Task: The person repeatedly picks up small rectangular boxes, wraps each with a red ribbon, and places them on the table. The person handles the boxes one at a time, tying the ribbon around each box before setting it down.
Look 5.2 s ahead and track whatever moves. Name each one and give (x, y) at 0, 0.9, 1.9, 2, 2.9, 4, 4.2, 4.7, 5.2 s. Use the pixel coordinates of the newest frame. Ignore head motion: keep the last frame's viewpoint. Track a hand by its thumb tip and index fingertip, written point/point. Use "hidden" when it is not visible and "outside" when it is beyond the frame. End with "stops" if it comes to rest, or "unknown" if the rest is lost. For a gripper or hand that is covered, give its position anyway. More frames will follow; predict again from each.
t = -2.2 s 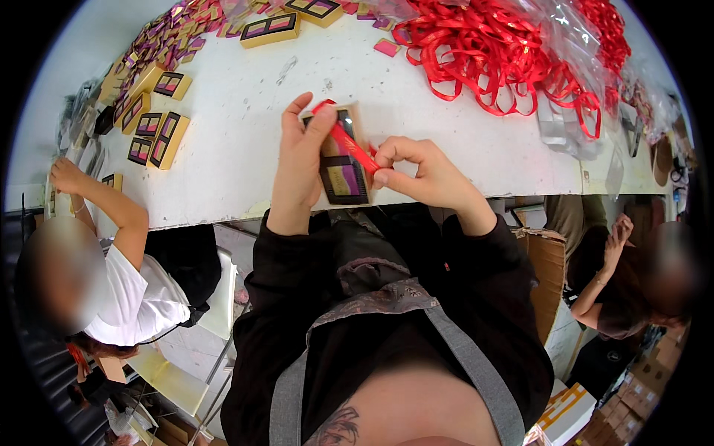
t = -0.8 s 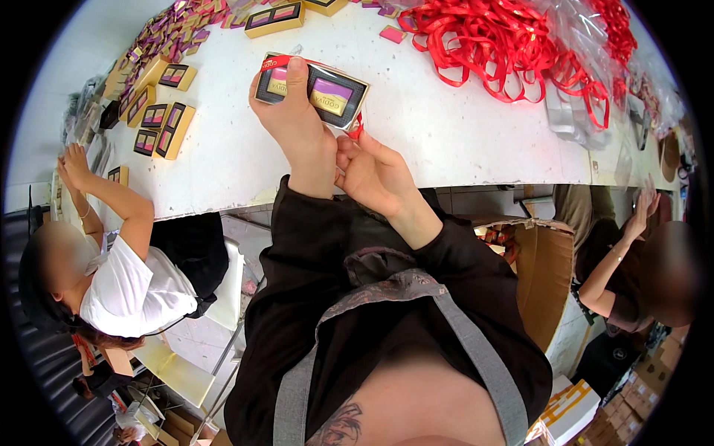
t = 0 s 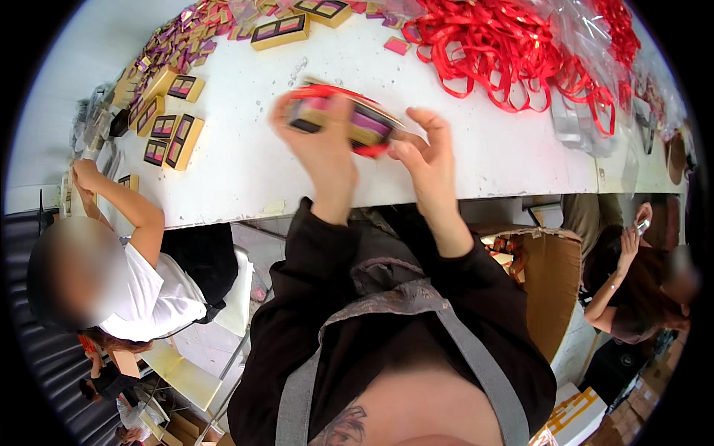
gold chocolate box: (280, 31) (375, 94) (442, 125) (449, 135) (365, 140) (368, 172) (385, 152) (333, 150) (352, 106)
clear plastic sleeve: hidden outside (362, 148) (375, 148) (366, 128) (368, 171) (384, 154) (332, 151) (355, 107)
red ribbon loop: hidden hidden hidden hidden hidden hidden hidden (497, 83) (394, 56)
left hand: (340, 96)/(293, 92) (371, 102)/(344, 56) (377, 192)/(379, 108) (382, 192)/(388, 107) (355, 131)/(334, 92) (371, 155)/(356, 127) (374, 169)/(356, 125) (327, 127)/(320, 110) (345, 77)/(334, 51)
right hand: (395, 140)/(411, 112) outside (461, 155)/(449, 118) (466, 165)/(458, 129) (371, 141)/(372, 106) (387, 162)/(369, 132) (395, 176)/(384, 153) (489, 82)/(498, 74) (414, 33)/(401, 35)

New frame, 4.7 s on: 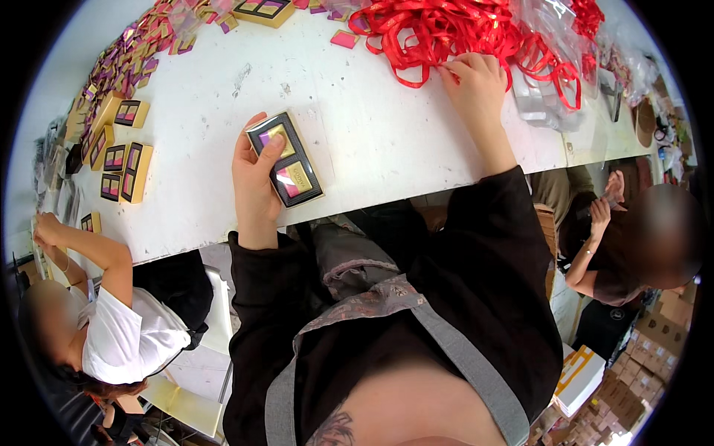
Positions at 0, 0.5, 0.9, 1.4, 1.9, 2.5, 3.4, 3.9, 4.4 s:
gold chocolate box: (286, 159) (303, 112) (299, 118) (263, 126) (273, 131) (251, 122) (301, 132) hidden hidden
clear plastic sleeve: (286, 159) (303, 112) (299, 118) (263, 126) (273, 131) (251, 122) (301, 132) hidden hidden
red ribbon loop: (455, 67) (341, 52) (294, 88) (272, 113) (277, 103) (244, 78) (276, 99) hidden hidden
left hand: (277, 135)/(268, 117) (289, 82)/(275, 54) (260, 69)/(275, 65) (215, 77)/(249, 77) (212, 89)/(232, 68) (225, 90)/(234, 67) (303, 111)/(239, 109) (326, 122)/(299, 93) (242, 123)/(232, 102)
right hand: (446, 67)/(455, 58) (363, 25)/(349, 27) (312, 127)/(320, 115) (325, 153)/(316, 149) (312, 180)/(305, 132) (308, 163)/(300, 155) (346, 150)/(363, 120) (521, 194)/(522, 168) outside

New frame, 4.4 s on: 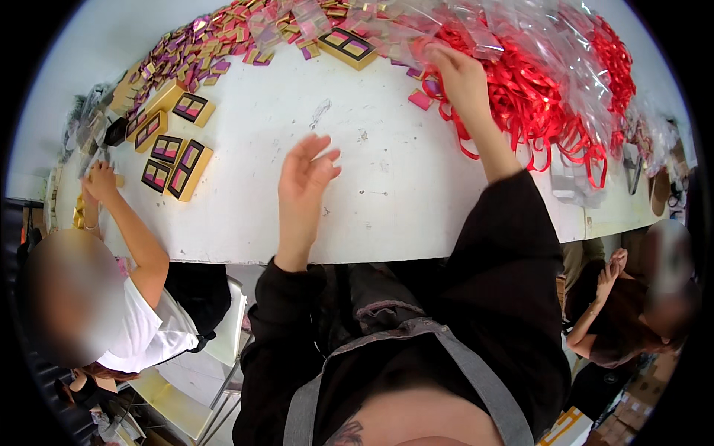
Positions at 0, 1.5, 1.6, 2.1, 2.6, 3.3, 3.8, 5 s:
gold chocolate box: (348, 47) (359, 219) (370, 193) (396, 218) (396, 236) (386, 230) (367, 187) (326, 206)
clear plastic sleeve: (418, 47) (359, 220) (375, 202) (402, 211) (403, 234) (392, 232) (374, 193) (328, 213)
red ribbon loop: hidden hidden hidden hidden hidden hidden (480, 141) (335, 196)
left hand: (327, 161)/(315, 136) (287, 168)/(340, 142) (330, 182)/(381, 166) (406, 213)/(387, 179) (415, 232)/(391, 196) (378, 205)/(382, 184) (348, 172)/(345, 138) (268, 165)/(306, 135)
right hand: (429, 63)/(425, 50) (392, 273)/(419, 204) (408, 257)/(431, 188) (417, 188)/(418, 176) (414, 200)/(408, 189) (453, 232)/(462, 221) (493, 86)/(474, 93) (361, 221)/(360, 211)

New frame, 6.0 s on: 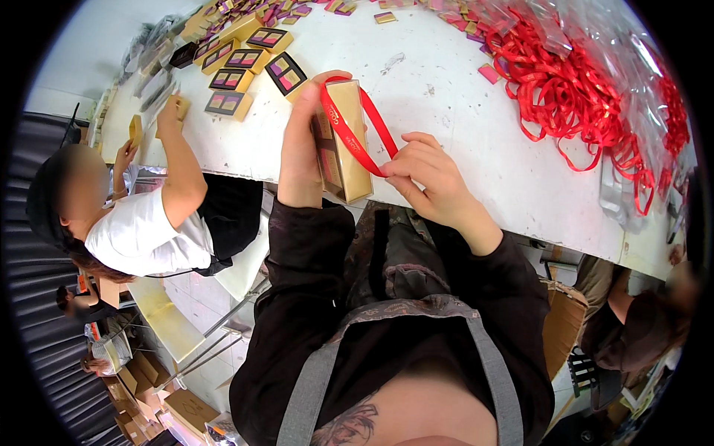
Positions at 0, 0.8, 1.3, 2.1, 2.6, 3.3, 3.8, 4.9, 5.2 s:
gold chocolate box: (340, 142) (375, 117) (398, 104) hidden hidden hidden hidden hidden hidden
clear plastic sleeve: (340, 142) (375, 117) (398, 104) hidden hidden hidden hidden hidden hidden
red ribbon loop: (357, 128) (387, 80) (379, 69) hidden hidden hidden hidden hidden hidden
gold chocolate box: (288, 76) (288, 76) (288, 76) (288, 76) (384, 83) (440, 81) (450, 135) (447, 183) (447, 185)
clear plastic sleeve: hidden hidden hidden hidden (551, 47) (395, 147) (433, 150) (446, 176) (445, 181)
left hand: (300, 79)/(345, 77) (371, 87)/(375, 66) (394, 83)/(356, 72) (378, 107)/(349, 80) (400, 114)/(368, 74) (374, 166)/(370, 134) (430, 156)/(436, 139) (458, 169)/(450, 136) (454, 175)/(439, 133)
right hand: (390, 179)/(385, 171) (408, 171)/(397, 160) (446, 151)/(431, 148) (581, 226)/(578, 212) (534, 69)/(561, 58) (459, 115)/(454, 63) (485, 167)/(481, 109) (459, 133)/(455, 129) (463, 153)/(454, 143)

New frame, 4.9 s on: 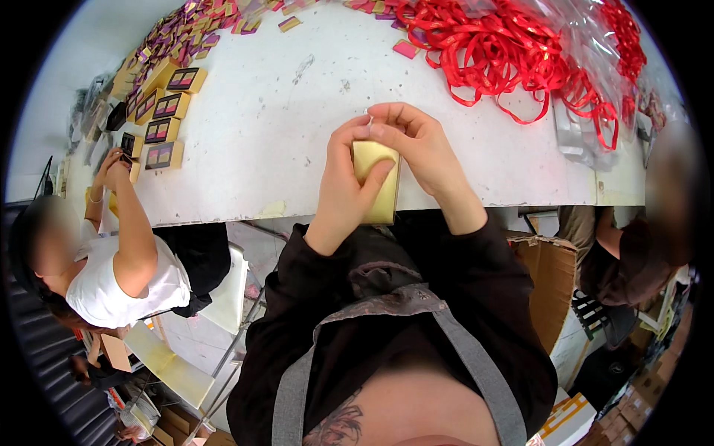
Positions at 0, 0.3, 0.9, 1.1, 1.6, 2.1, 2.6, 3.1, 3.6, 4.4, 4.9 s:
gold chocolate box: (376, 181) (373, 185) (394, 198) (398, 195) (386, 190) (374, 151) (372, 139) (331, 142) (322, 149) (324, 106) (323, 117)
clear plastic sleeve: (376, 173) (373, 179) (392, 199) (397, 195) (383, 190) (372, 151) (371, 138) (330, 142) (323, 148) (324, 104) (322, 116)
red ribbon loop: hidden hidden hidden hidden hidden (483, 134) (379, 112) (343, 139) (333, 113) (368, 140) (300, 83)
left hand: (387, 161)/(369, 130) (384, 170)/(354, 132) (404, 193)/(389, 147) (409, 192)/(394, 148) (376, 160)/(371, 124) (373, 121)/(362, 95) (390, 111)/(355, 87) (303, 95)/(325, 93) (319, 117)/(300, 90) (313, 76)/(287, 76) (312, 94)/(263, 91)
right hand: (377, 125)/(374, 121) (384, 146)/(372, 138) (419, 172)/(399, 157) (419, 173)/(400, 156) (409, 239)/(398, 233) (484, 105)/(475, 105) (392, 98)/(381, 88) (376, 185)/(377, 174) (359, 198)/(357, 175) (380, 148)/(361, 149) (397, 136)/(390, 148)

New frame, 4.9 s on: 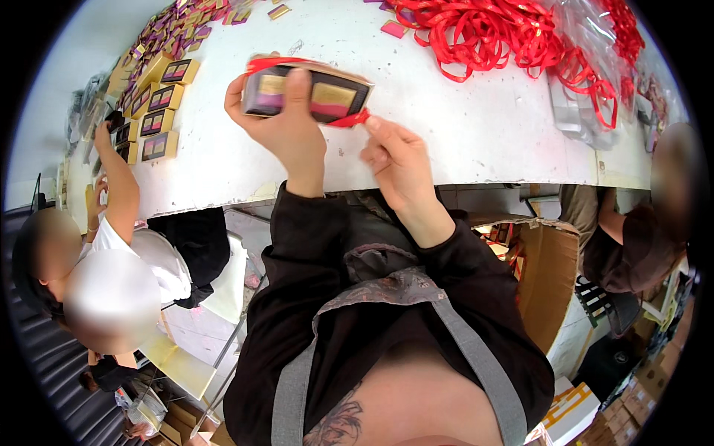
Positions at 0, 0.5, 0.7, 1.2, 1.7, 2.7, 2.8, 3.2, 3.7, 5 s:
gold chocolate box: (307, 93) (300, 126) (301, 132) (302, 131) (335, 137) hidden hidden hidden hidden hidden
clear plastic sleeve: (307, 93) (300, 126) (301, 132) (302, 131) (335, 137) hidden hidden hidden hidden hidden
red ribbon loop: (284, 62) (289, 96) (290, 102) (297, 102) (332, 104) hidden hidden hidden hidden hidden
gold chocolate box: (158, 146) (158, 146) (158, 146) (158, 146) (158, 146) (158, 146) (155, 145) (268, 107) (326, 94) (368, 108)
clear plastic sleeve: hidden hidden hidden hidden hidden hidden hidden outside (250, 142) (234, 114)
left hand: (296, 72)/(248, 73) (285, 107)/(260, 91) (281, 113)/(268, 92) (262, 113)/(291, 85) (353, 126)/(296, 95) (192, 116)/(156, 119) (183, 126)/(152, 127) (301, 119)/(249, 91) (274, 150)/(245, 114) (378, 97)/(339, 40)
right hand: (385, 112)/(379, 124) (353, 144)/(345, 147) (348, 154)/(344, 154) (357, 139)/(340, 134) (387, 121)/(378, 100) (507, 177)/(492, 153) (464, 75)/(454, 51) outside (340, 131)/(310, 84) (392, 69)/(382, 68)

